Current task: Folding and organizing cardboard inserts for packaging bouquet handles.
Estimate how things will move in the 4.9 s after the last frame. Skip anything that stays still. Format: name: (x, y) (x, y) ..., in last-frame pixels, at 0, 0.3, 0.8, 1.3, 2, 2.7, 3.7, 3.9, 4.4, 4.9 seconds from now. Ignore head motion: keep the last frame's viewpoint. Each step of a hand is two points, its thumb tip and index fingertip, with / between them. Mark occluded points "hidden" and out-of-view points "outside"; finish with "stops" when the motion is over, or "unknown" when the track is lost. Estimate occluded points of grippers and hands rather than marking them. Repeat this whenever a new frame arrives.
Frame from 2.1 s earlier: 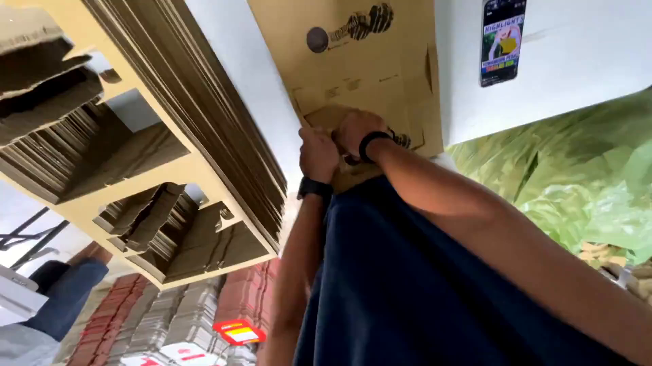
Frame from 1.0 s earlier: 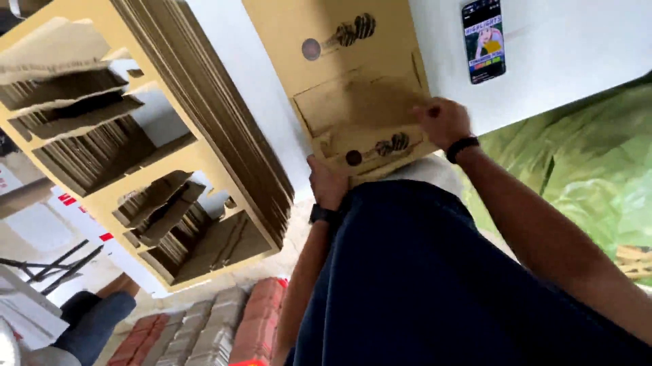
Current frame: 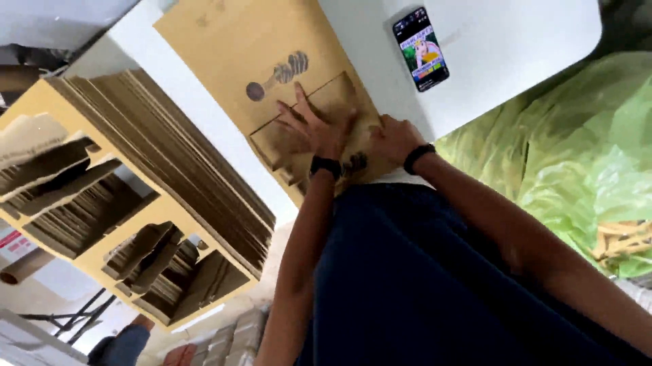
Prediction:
left hand: (356, 108)/(295, 88) (367, 125)/(314, 94) (371, 154)/(337, 102) (369, 152)/(333, 96) (370, 148)/(336, 97) (372, 128)/(309, 94) (354, 126)/(311, 95) (345, 124)/(310, 94) (357, 131)/(312, 94) (333, 131)/(314, 110)
right hand: (373, 133)/(383, 126) (381, 135)/(386, 130) (388, 142)/(392, 143) (369, 134)/(370, 137) (371, 131)/(375, 143) (365, 119)/(384, 123) (356, 119)/(381, 123) (359, 99)/(361, 123) (352, 89)/(354, 108) (361, 102)/(358, 110)

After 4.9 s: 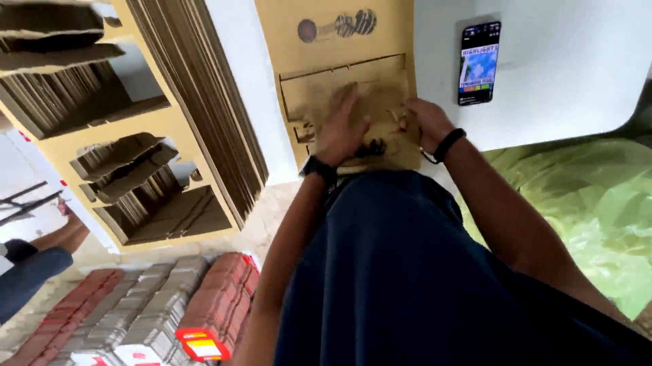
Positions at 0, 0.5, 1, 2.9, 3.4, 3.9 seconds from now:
large die-cut brown cardboard sheet: (341, 57) (343, 67) (346, 64) (350, 54) (345, 53) (358, 43)
left hand: (369, 114)/(357, 86) (361, 161)/(365, 148) (362, 164)/(367, 157) (366, 165)/(372, 162) (376, 158)/(376, 163) (374, 153)/(374, 150)
right hand: (404, 96)/(396, 103) (438, 113)/(430, 117) (370, 158)/(379, 152) unknown

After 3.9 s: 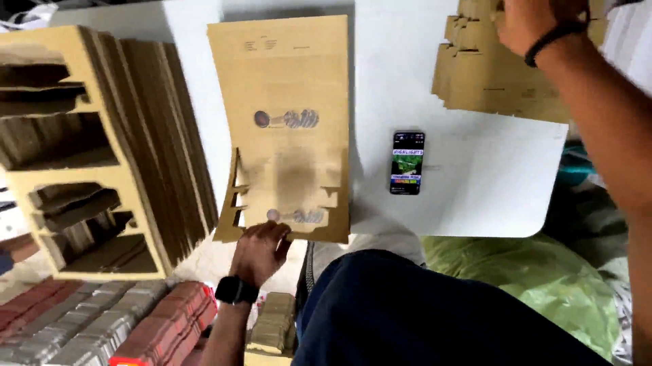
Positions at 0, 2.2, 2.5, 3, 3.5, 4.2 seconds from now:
large die-cut brown cardboard sheet: (287, 142) (295, 147) (272, 148) (288, 138) (301, 136) (278, 143)

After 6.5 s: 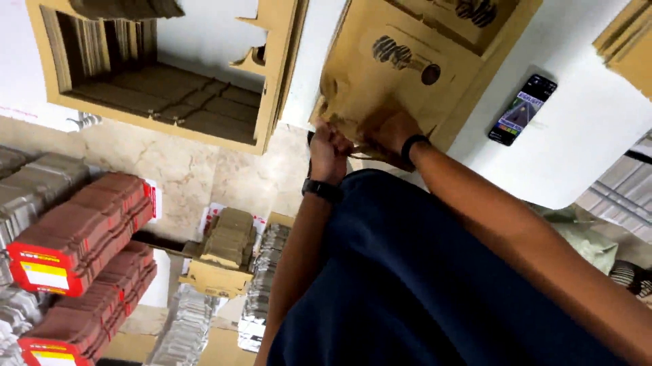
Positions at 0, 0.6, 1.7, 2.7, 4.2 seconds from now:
left hand: (318, 121)/(334, 129) (374, 142)/(359, 138) (374, 142)/(358, 139) (366, 140)/(366, 159) (410, 159)/(446, 116)
right hand: (359, 136)/(376, 152) (360, 135)/(379, 151) (364, 139)/(380, 151) (358, 138)/(373, 145) (419, 158)/(402, 171)

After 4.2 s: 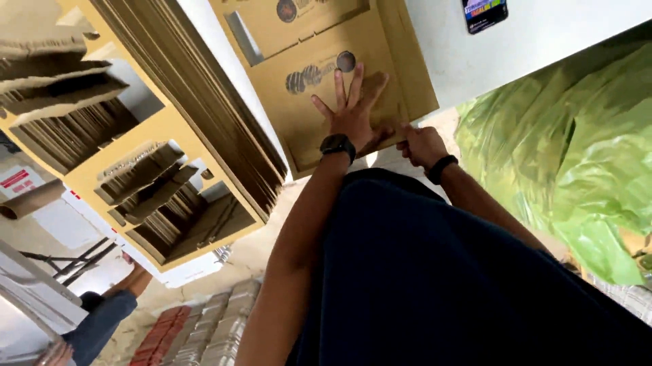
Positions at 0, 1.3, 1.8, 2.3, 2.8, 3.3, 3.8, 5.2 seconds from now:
large die-cut brown cardboard sheet: (311, 41) (315, 39) (315, 40) (332, 45) (339, 39) (324, 41) (317, 40) (322, 45)
left hand: (394, 130)/(386, 73) (383, 124)/(384, 75) (281, 110)/(269, 105) (307, 94)/(301, 102) (309, 97)/(310, 111) (299, 127)/(292, 122) (298, 126)/(293, 128) (317, 139)/(322, 143)
right hand: (403, 121)/(399, 143) (403, 119)/(418, 134) (411, 119)/(424, 127) (355, 105)/(362, 107) (329, 103)/(338, 109) (310, 110)/(330, 119) (298, 119)/(316, 128) (283, 134)/(319, 121)

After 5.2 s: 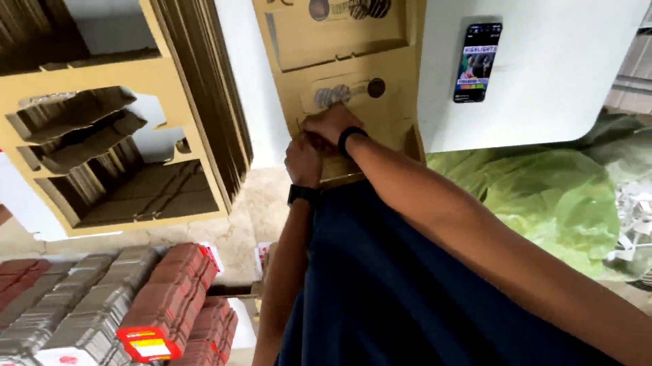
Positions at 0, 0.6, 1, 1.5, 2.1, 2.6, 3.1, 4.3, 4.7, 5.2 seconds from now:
large die-cut brown cardboard sheet: (346, 61) (346, 60) (348, 58) (348, 59) (350, 55) (348, 64) (357, 50) (344, 67) stops
left hand: (304, 143)/(305, 147) (308, 139)/(298, 142) (315, 133)/(300, 129) (326, 128)/(301, 127) (317, 120)/(297, 120) (311, 120)/(293, 110) (321, 103)/(316, 81) (287, 121)/(274, 103) (287, 119)/(268, 100) (375, 103)/(330, 57)
right hand: (287, 135)/(318, 131) (310, 126)/(323, 141) (329, 148)/(338, 152) (338, 152)/(339, 141) (328, 149)/(337, 156) (316, 107)/(323, 134) (304, 106)/(315, 122) (391, 82)/(408, 84) (390, 86)/(405, 77) (402, 91)/(403, 83)

